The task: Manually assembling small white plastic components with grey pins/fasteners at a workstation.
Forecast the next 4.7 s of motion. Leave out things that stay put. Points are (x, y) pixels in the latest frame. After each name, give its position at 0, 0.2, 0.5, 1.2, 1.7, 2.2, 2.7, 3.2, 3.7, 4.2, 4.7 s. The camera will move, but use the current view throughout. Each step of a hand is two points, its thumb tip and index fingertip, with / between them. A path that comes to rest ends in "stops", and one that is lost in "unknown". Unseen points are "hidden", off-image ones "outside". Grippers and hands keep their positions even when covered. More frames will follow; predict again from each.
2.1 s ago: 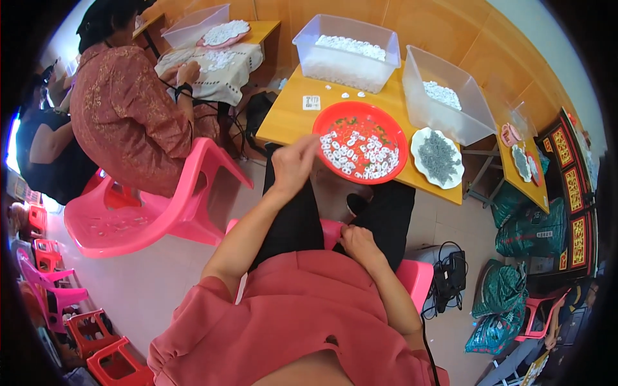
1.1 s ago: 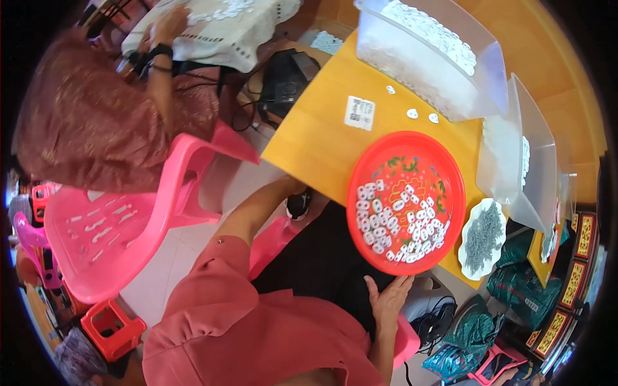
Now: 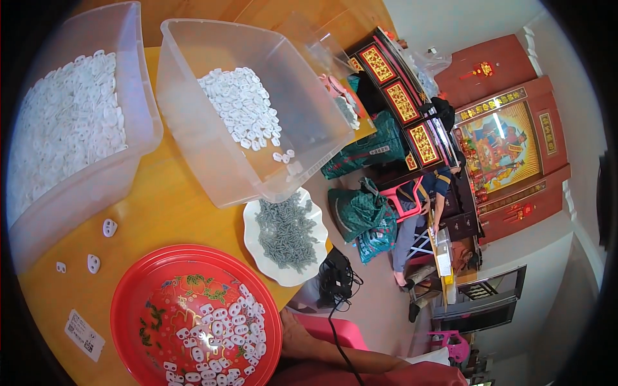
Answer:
left hand: (217, 285)/(214, 274) (195, 300)/(192, 290) (160, 331)/(157, 322) outside outside outside outside outside outside outside outside
right hand: (269, 354)/(269, 316) (267, 355)/(267, 317) (272, 362)/(277, 322) outside outside outside outside outside stops

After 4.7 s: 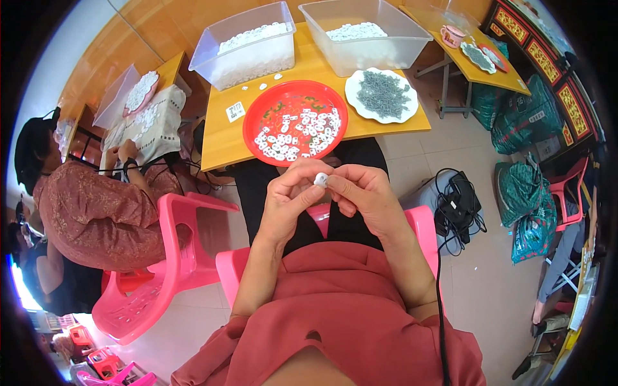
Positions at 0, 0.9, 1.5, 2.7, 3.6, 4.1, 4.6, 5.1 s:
left hand: (324, 196)/(328, 179) (322, 197)/(326, 182) (323, 189)/(328, 175) (293, 127)/(293, 123) (326, 116)/(324, 115) (313, 114)/(308, 107) (279, 142)/(274, 139) (267, 144)/(260, 143)
right hand: (334, 186)/(326, 190) (335, 195)/(325, 193) (343, 187)/(331, 193) (344, 192)/(344, 197) (336, 199)/(338, 200) (335, 201)/(336, 201) (307, 142)/(304, 147) (278, 138)/(275, 140)

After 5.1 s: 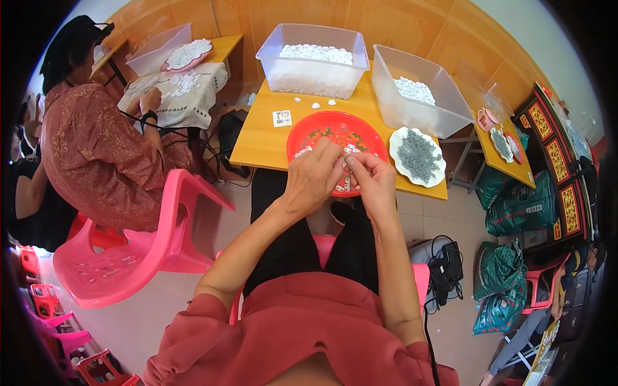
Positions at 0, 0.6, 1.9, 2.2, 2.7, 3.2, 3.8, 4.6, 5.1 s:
small grey metal spring: (346, 157) (332, 159) (342, 167) (335, 168) (342, 173) (347, 176) (347, 174) (366, 177) (364, 177)
left hand: (342, 169)/(337, 166) (328, 173)/(329, 165) (338, 178)/(338, 179) (332, 175)/(333, 180) (338, 181)/(342, 179) (343, 184)/(343, 182) (336, 177)/(335, 185) (334, 171)/(338, 179) (343, 167)/(345, 161)
right hand: (351, 168)/(346, 168) (339, 168)/(336, 169) (348, 181)/(350, 181) (341, 184)/(343, 182) (348, 183)/(343, 186) (352, 187)/(347, 189) (355, 185)/(355, 182) (377, 184)/(364, 186) (369, 187)/(362, 185)

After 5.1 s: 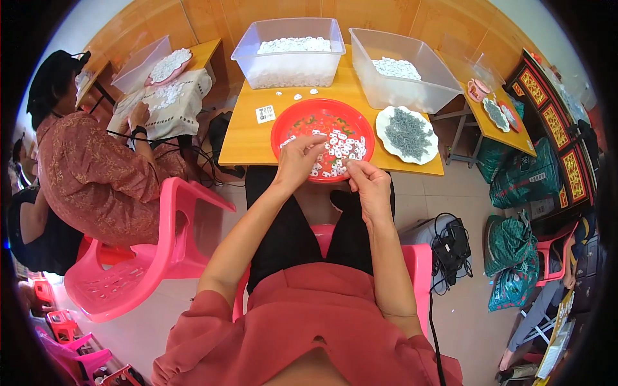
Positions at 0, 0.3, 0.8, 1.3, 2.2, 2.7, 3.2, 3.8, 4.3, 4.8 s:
small grey metal spring: (346, 162) (337, 168) (328, 169) (319, 165) (323, 172) (321, 169) (327, 169) (333, 169) (348, 178) (348, 180)
left hand: (324, 155)/(326, 148) (330, 177)/(335, 169) (323, 177)/(325, 173) (319, 175)/(322, 174) (321, 181)/(320, 183) (317, 178)/(317, 178) (321, 185)/(324, 180) (301, 163)/(306, 171) (311, 142)/(304, 139) (328, 142)/(327, 138)
right hand: (351, 172)/(345, 171) (343, 177)/(337, 177) (333, 179)/(327, 180) (328, 179)/(329, 176) (331, 183)/(329, 182) (329, 180)/(327, 181) (332, 181)/(328, 180) (338, 179)/(336, 180) (357, 182)/(357, 184) (356, 188)/(352, 182)

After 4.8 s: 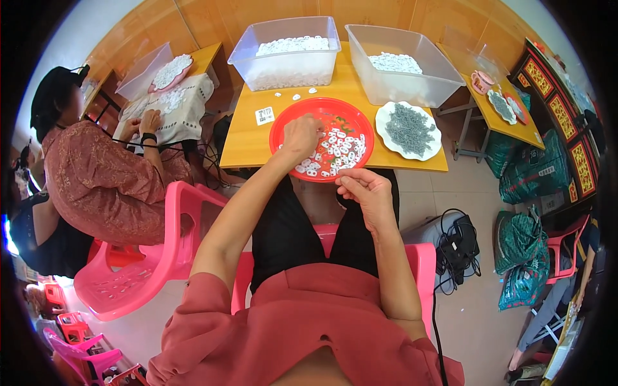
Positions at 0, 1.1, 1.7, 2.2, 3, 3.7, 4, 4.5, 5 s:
small white plastic two-hole insert: (321, 134) (311, 185) hidden hidden (310, 189) stops
left hand: (323, 140)/(321, 136) (311, 191)/(316, 188) (309, 190)/(314, 186) (307, 188)/(314, 186) (307, 191)/(312, 187) stops
right hand: (347, 186)/(343, 180) (321, 189)/(315, 182) (320, 190)/(313, 182) (321, 189)/(314, 182) (318, 199)/(311, 189) (326, 192)/(318, 185) (323, 191)/(321, 183) (324, 193)/(322, 184) (321, 196)/(319, 188)

